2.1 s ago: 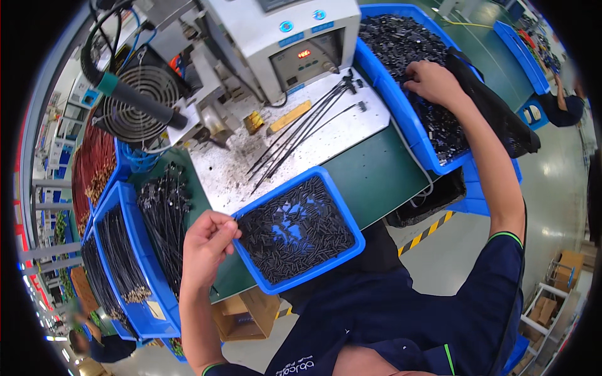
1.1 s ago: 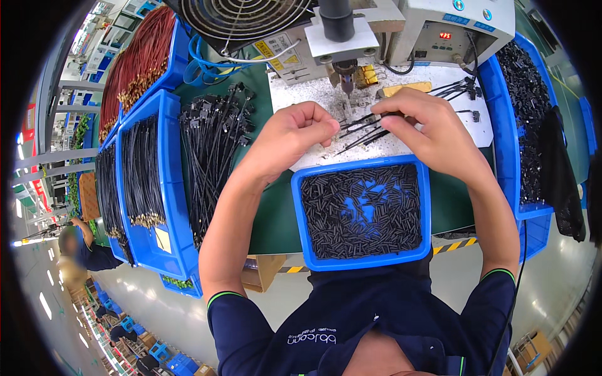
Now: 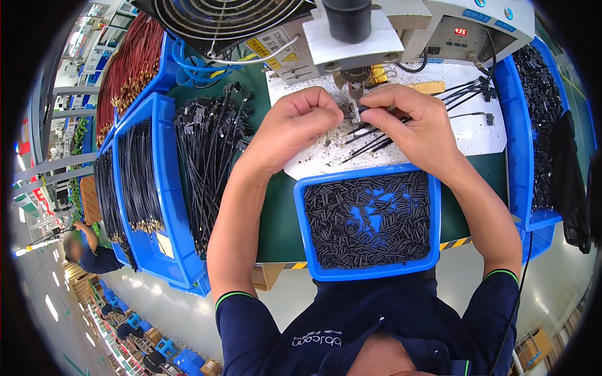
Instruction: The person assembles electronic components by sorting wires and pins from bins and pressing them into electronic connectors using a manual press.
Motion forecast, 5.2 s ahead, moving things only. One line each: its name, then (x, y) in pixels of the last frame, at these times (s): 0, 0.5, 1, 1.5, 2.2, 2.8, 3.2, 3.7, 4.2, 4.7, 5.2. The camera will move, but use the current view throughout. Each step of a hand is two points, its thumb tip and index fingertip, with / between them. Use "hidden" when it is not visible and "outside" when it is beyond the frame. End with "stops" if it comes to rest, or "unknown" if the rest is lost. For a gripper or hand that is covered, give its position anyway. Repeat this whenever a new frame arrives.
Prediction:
black wire with metal terminal: (343, 117) (345, 112) (347, 111) (346, 110) (345, 111) (346, 111) (350, 125) (356, 206) hidden hidden hidden
small black connector: (362, 110) (359, 111) (359, 110) (359, 109) (359, 111) (358, 110) (367, 120) (375, 196) hidden hidden hidden
left hand: (334, 118)/(335, 120) (339, 113)/(334, 117) (341, 111)/(332, 117) (340, 110)/(330, 118) (338, 113)/(343, 110) (339, 111)/(327, 116) (339, 126)/(338, 130) (343, 216)/(335, 216) (168, 144)/(172, 146) (125, 160)/(125, 158) (144, 146)/(142, 147)

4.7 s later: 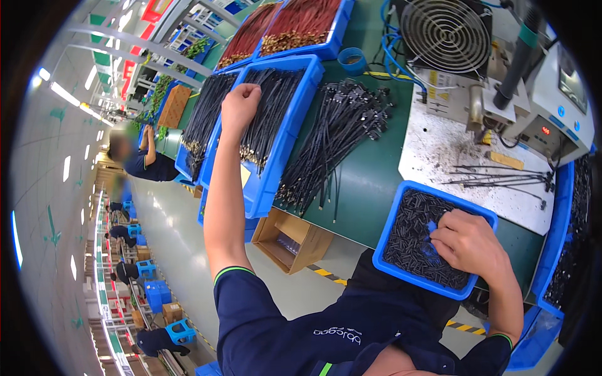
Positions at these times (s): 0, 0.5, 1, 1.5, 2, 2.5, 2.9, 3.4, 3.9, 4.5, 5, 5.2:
black wire with metal terminal: hidden hidden hidden hidden (254, 102) (417, 201) (439, 217) (448, 214) (457, 197) (460, 199) (463, 194) (465, 195)
small black sleeve: hidden hidden hidden hidden hidden (450, 201) (458, 214) (454, 214) (462, 200) hidden hidden hidden
left hand: (259, 89)/(257, 89) (273, 91)/(270, 91) (273, 92)/(268, 95) (272, 94)/(266, 94) (256, 79)/(255, 79) (399, 212)/(403, 207) (424, 216)/(428, 219) (442, 217)/(445, 211) (452, 200)/(446, 200) (455, 204)/(448, 203) stops
right hand: (437, 246)/(439, 240) (432, 244)/(435, 239) (434, 237)/(440, 231) (438, 233)/(445, 227) (442, 230)/(449, 225) (452, 217)/(450, 202) (462, 219)/(459, 210) (460, 221)/(461, 213) (474, 201)/(470, 192) (477, 198)/(471, 188) (470, 199)/(465, 197) (472, 197)/(467, 197)

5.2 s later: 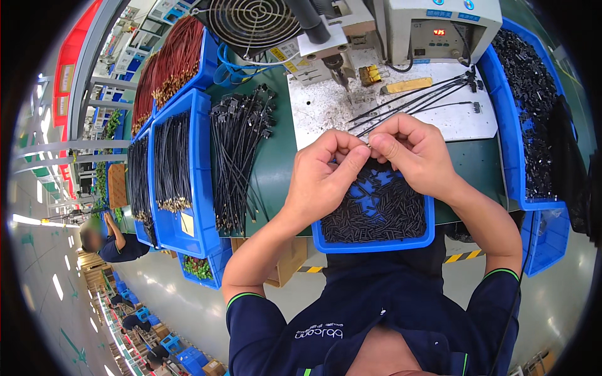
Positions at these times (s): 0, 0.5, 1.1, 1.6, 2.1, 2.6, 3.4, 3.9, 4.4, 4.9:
black wire with metal terminal: (366, 143) (329, 157) (336, 148) (344, 130) (343, 102) stops
small black connector: hidden hidden hidden (512, 117) (365, 95) (359, 101) stops
left hand: (358, 153)/(356, 154) (320, 157)/(319, 163) (327, 148)/(327, 151) (331, 133)/(330, 141) (336, 107)/(334, 111) (337, 104)/(335, 111) stops
right hand: (371, 141)/(369, 144) (532, 143)/(529, 140) (524, 118)/(525, 115) (506, 123)/(506, 109) (368, 101)/(367, 94) (361, 106)/(361, 99) stops

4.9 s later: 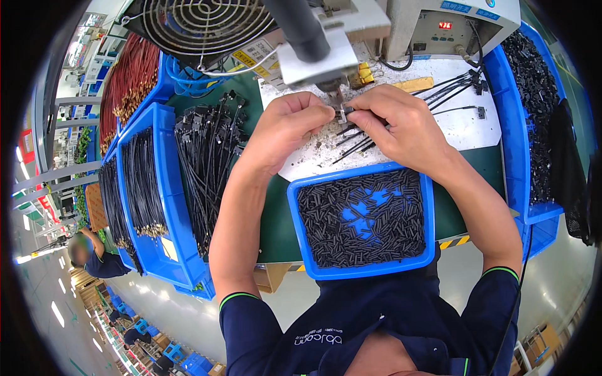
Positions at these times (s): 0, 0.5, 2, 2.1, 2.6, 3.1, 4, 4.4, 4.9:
black wire with metal terminal: (336, 112) (338, 117) (197, 213) (150, 229) hidden hidden hidden hidden hidden
small black connector: (348, 111) (352, 115) (189, 151) (126, 163) hidden hidden hidden hidden hidden
black wire with metal terminal: hidden hidden hidden hidden hidden hidden (124, 188) (210, 225) (343, 221)
small black sleeve: hidden hidden hidden hidden hidden hidden hidden (357, 211) (375, 181)
left hand: (330, 111)/(323, 119) (327, 121)/(325, 125) (182, 198)/(186, 193) (136, 183)/(142, 180) (156, 142)/(155, 145) (152, 157)/(150, 158) (115, 175)/(117, 179) (191, 211)/(193, 209) (335, 227)/(331, 226)
right hand: (356, 118)/(355, 107) (361, 122)/(359, 111) (378, 230)/(374, 210) (379, 230)/(376, 215) (376, 218)/(383, 212) (373, 227)/(374, 222) (367, 225)/(365, 218) (372, 215)/(365, 204) (379, 194)/(372, 188)

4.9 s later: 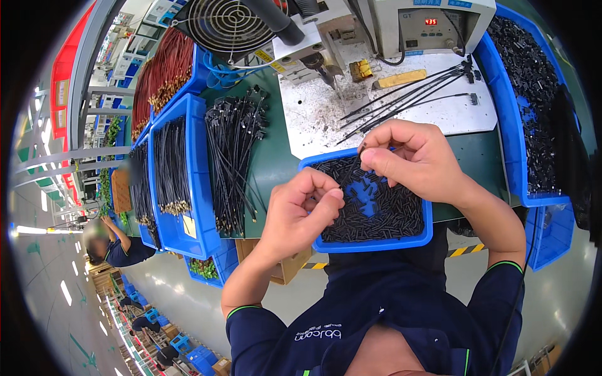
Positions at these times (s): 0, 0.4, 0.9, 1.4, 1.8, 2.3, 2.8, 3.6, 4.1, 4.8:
black wire with metal terminal: (340, 191) (355, 165) (354, 157) (354, 156) (358, 152) (337, 165) (313, 156) (331, 124) (332, 104) (337, 101)
small black connector: hidden hidden hidden hidden hidden hidden hidden (472, 108) (357, 92) (350, 99)
left hand: (333, 195)/(330, 195) (347, 174)/(346, 169) (346, 165)/(345, 167) (351, 167)/(347, 169) (354, 161)/(351, 161) (328, 167)/(327, 169) (304, 157)/(303, 163) (323, 128)/(320, 132) (325, 107)/(323, 112) (330, 103)/(326, 109)
right hand: (365, 158)/(362, 156) (362, 162)/(359, 159) (371, 136)/(360, 131) (365, 149)/(358, 148) (364, 150)/(360, 149) (422, 129)/(420, 128) (539, 122)/(537, 116) (475, 117)/(469, 96) (360, 99)/(358, 90) (354, 105)/(353, 95)

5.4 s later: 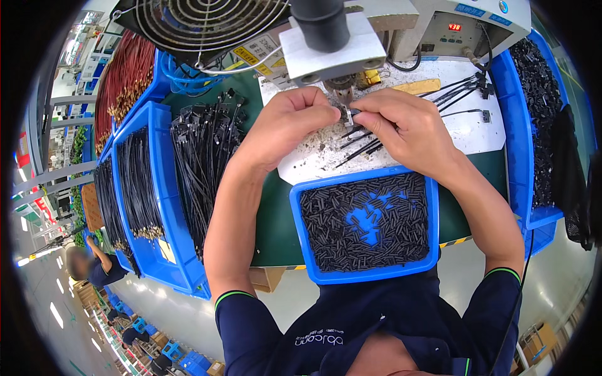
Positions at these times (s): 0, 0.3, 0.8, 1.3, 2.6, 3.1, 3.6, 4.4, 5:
black wire with metal terminal: (341, 112) (342, 112) (341, 112) (341, 112) (356, 197) (170, 222) hidden hidden hidden
small black connector: (355, 112) (355, 112) (355, 112) (354, 113) (377, 186) (159, 182) hidden hidden hidden
left hand: (335, 112)/(325, 122) (335, 113)/(324, 122) (334, 114)/(339, 109) (331, 113)/(334, 111) (347, 207)/(337, 207) (160, 204)/(164, 207) (129, 172)/(133, 174) (146, 157)/(144, 160) (140, 158)/(141, 160)
right hand: (362, 119)/(358, 107) (361, 119)/(360, 107) (362, 119)/(360, 107) (362, 120)/(360, 108) (388, 195)/(386, 181) (393, 225)/(386, 200) (387, 227)/(386, 221) (384, 222)/(381, 219) (380, 224)/(376, 221)

